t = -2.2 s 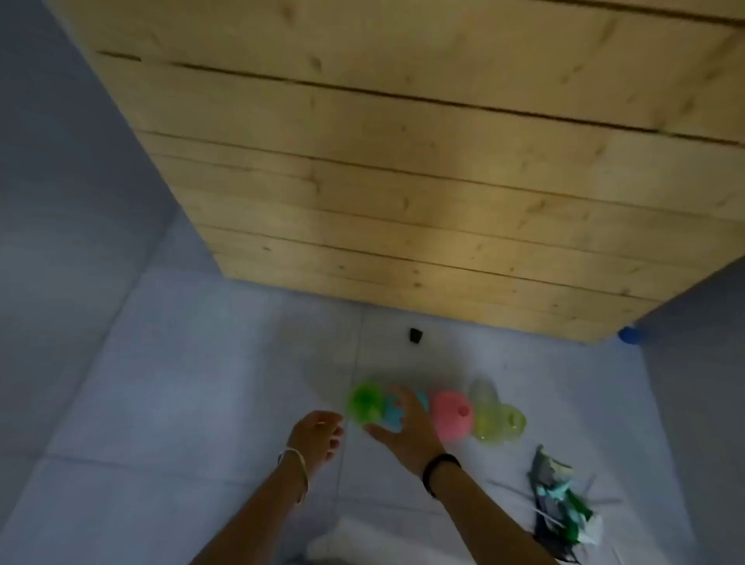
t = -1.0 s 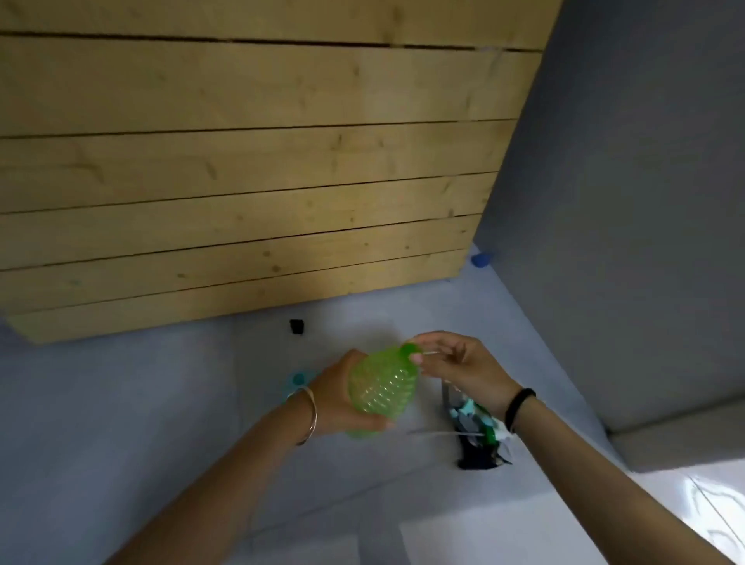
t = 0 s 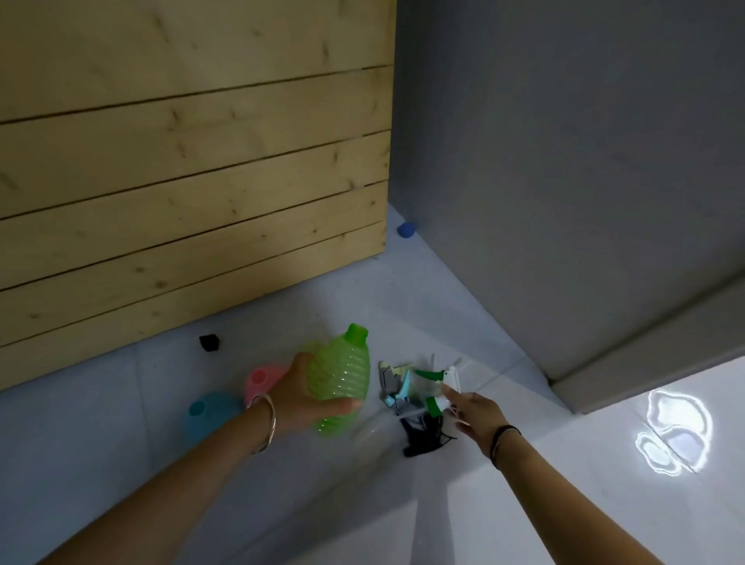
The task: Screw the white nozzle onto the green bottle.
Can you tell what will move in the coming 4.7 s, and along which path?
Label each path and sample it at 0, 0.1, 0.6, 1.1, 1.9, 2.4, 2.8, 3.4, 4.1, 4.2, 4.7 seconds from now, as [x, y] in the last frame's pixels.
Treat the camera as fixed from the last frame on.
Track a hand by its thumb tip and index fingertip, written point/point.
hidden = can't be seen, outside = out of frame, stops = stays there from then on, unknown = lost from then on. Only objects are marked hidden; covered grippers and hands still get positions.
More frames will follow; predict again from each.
green ribbed bottle: [341, 376] [337, 361] [189, 342] [47, 487] [99, 507] [143, 528] [120, 511] [174, 451] [177, 434] [177, 443] [186, 450]
white spray nozzle with green trigger: [447, 384] [457, 363] [604, 118] outside [685, 154] [453, 281] [451, 245] [444, 250] [475, 242] [472, 245] [466, 249]
left hand: [355, 403]/[330, 362] [356, 393]/[324, 351] [234, 413]/[145, 338] outside/[52, 393] outside/[75, 423] unknown
right hand: [441, 387]/[452, 403] [452, 367]/[469, 382] [632, 96]/[559, 113] outside [592, 211]/[589, 126] [317, 443]/[349, 356] [300, 413]/[333, 340] [305, 388]/[334, 356] [339, 335]/[359, 314] [335, 334]/[364, 317] [319, 355]/[359, 350]

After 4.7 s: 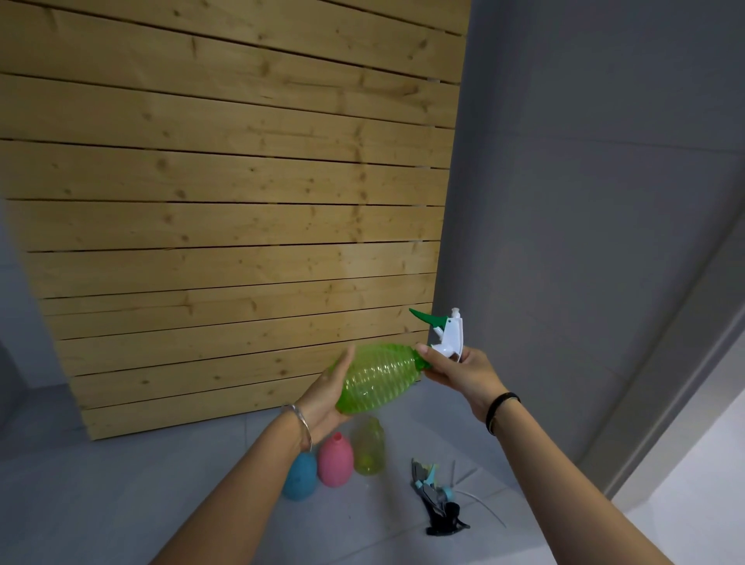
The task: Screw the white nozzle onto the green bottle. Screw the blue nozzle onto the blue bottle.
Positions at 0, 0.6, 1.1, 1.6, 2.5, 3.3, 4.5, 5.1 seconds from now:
green ribbed bottle: [377, 376] [376, 372] [370, 374] [373, 374] [366, 369] [273, 370] [262, 486] [262, 483]
white spray nozzle with green trigger: [448, 334] [449, 330] [446, 332] [441, 327] [430, 321] [308, 320] [258, 449] [259, 446]
left hand: [357, 345]/[374, 358] [358, 343]/[350, 352] [363, 343]/[361, 358] [368, 344]/[372, 357] [349, 337]/[364, 358] [243, 346]/[273, 364] [255, 443]/[265, 451] [262, 447]/[264, 449]
right hand: [418, 347]/[424, 353] [422, 341]/[417, 343] [415, 337]/[414, 340] [414, 344]/[412, 333] [401, 338]/[401, 329] [306, 313]/[291, 325] [263, 445]/[261, 447] [294, 458]/[296, 446]

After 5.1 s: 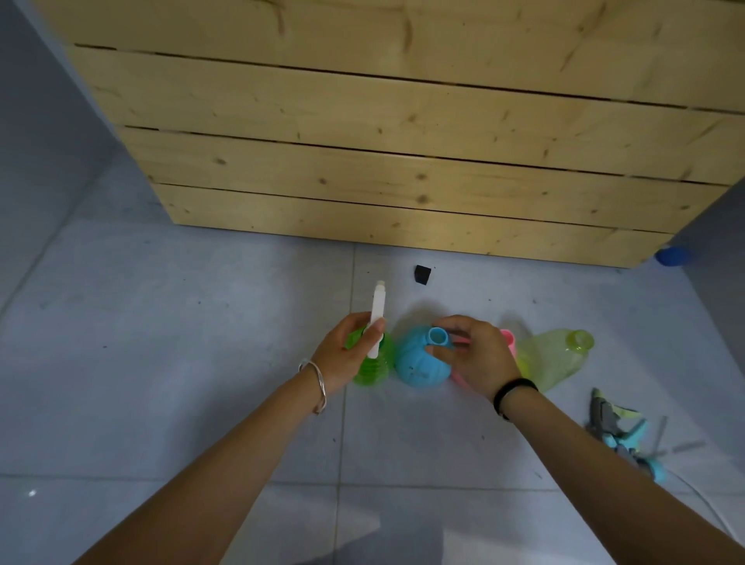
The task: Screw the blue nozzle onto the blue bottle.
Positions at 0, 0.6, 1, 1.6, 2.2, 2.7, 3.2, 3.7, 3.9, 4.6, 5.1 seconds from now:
blue bottle: [423, 356] [536, 353] [655, 390] [617, 417] [683, 403] outside hidden hidden hidden hidden hidden
blue and grey spray nozzle: [632, 447] [632, 447] [632, 447] [629, 448] [715, 429] outside hidden hidden hidden hidden hidden
left hand: [380, 320]/[380, 317] [584, 358]/[525, 285] [685, 431]/[654, 353] [666, 460]/[604, 383] [735, 447]/[667, 369] outside unknown
right hand: [425, 348]/[428, 328] [617, 331]/[590, 312] outside/[733, 360] [616, 456]/[636, 438] [707, 431]/[716, 425] outside unknown

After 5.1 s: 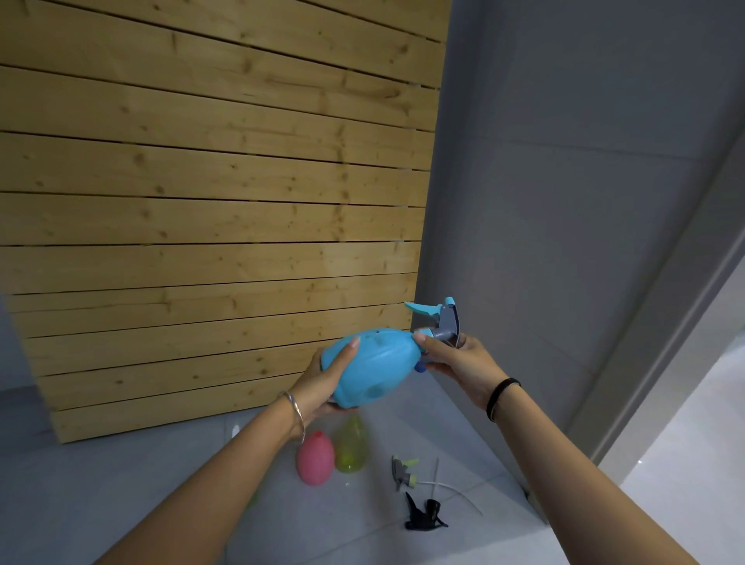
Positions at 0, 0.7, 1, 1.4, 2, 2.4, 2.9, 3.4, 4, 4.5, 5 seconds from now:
blue bottle: [371, 367] [370, 364] [368, 361] [362, 360] [362, 364] [366, 361] [366, 366] [364, 359] [355, 350] [334, 343] [286, 353]
blue and grey spray nozzle: [441, 322] [435, 324] [431, 325] [427, 325] [426, 323] [429, 324] [425, 320] [426, 321] [418, 310] [394, 289] [324, 298]
left hand: [358, 339]/[356, 343] [358, 344]/[356, 343] [370, 360]/[353, 340] [358, 362]/[357, 347] [354, 351]/[338, 343] [344, 345]/[342, 343] [338, 333]/[356, 349] [357, 352]/[336, 341] [336, 328]/[343, 335] [323, 317]/[327, 329] [256, 330]/[291, 349]
right hand: [415, 338]/[414, 338] [411, 331]/[410, 337] [410, 333]/[410, 336] [405, 337]/[405, 337] [403, 336]/[404, 335] [407, 332]/[406, 331] [404, 332]/[400, 332] [404, 331]/[402, 330] [398, 320]/[390, 323] [374, 303]/[368, 303] [330, 287]/[306, 303]

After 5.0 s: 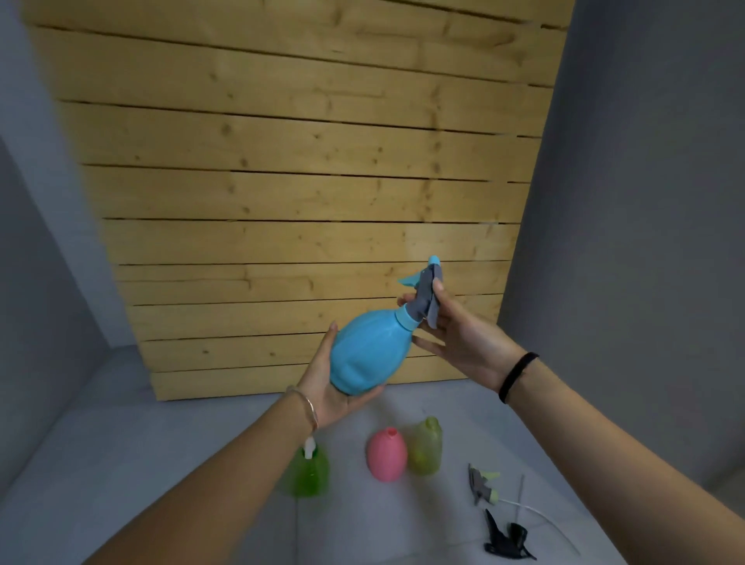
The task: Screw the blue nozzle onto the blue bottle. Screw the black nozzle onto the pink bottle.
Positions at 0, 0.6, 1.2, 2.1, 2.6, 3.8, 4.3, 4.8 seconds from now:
white spray nozzle with green trigger: [310, 446] [310, 446] [308, 421] [308, 431] stops
blue bottle: [370, 351] [354, 421] [347, 459] [347, 465] stops
blue and grey spray nozzle: [425, 294] [366, 380] [351, 423] [350, 427] [348, 434] stops
pink bottle: [387, 454] [387, 454] [387, 454] [387, 454] [385, 455] [473, 483] [465, 513] [470, 470]
black spray nozzle: [508, 542] [508, 542] [508, 542] [508, 542] [508, 542] [508, 542] [503, 542] [531, 485]
left hand: [340, 322]/[375, 346] [303, 405]/[291, 415] [314, 427]/[301, 446] [306, 423]/[299, 447] [299, 411]/[294, 432] [488, 509]/[468, 459] [480, 535]/[459, 488] [495, 486]/[452, 451]
right hand: [432, 281]/[399, 297] [357, 376]/[358, 399] [343, 420]/[349, 438] [342, 434]/[346, 436] [388, 438]/[387, 431] [515, 454]/[511, 455] [505, 520]/[513, 532] [540, 472]/[545, 480]

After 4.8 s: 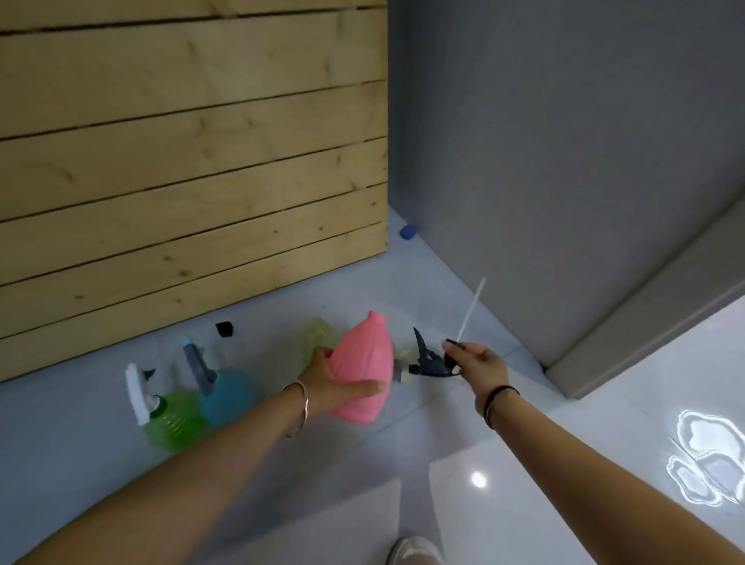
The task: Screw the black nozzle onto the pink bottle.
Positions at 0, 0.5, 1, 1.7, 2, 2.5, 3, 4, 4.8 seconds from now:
pink bottle: [361, 368] [236, 269] [67, 300] [87, 326] [106, 337] [85, 363] [179, 392] [143, 273] [192, 276]
black spray nozzle: [435, 360] [423, 211] [407, 214] [476, 232] [464, 256] [457, 266] [398, 306] [376, 140] [430, 151]
left hand: [382, 386]/[340, 351] [247, 272]/[246, 251] [81, 295]/[104, 279] [70, 310]/[125, 280] [83, 329]/[141, 293] [58, 335]/[131, 300] [141, 321]/[207, 303] [53, 216]/[141, 224] [182, 262]/[169, 234]
right hand: [443, 344]/[452, 348] [428, 161]/[441, 160] [385, 143]/[382, 148] [442, 196]/[450, 169] [421, 231]/[426, 200] [407, 257]/[402, 253] [326, 320]/[327, 292] [270, 120]/[277, 126] [316, 152]/[323, 174]

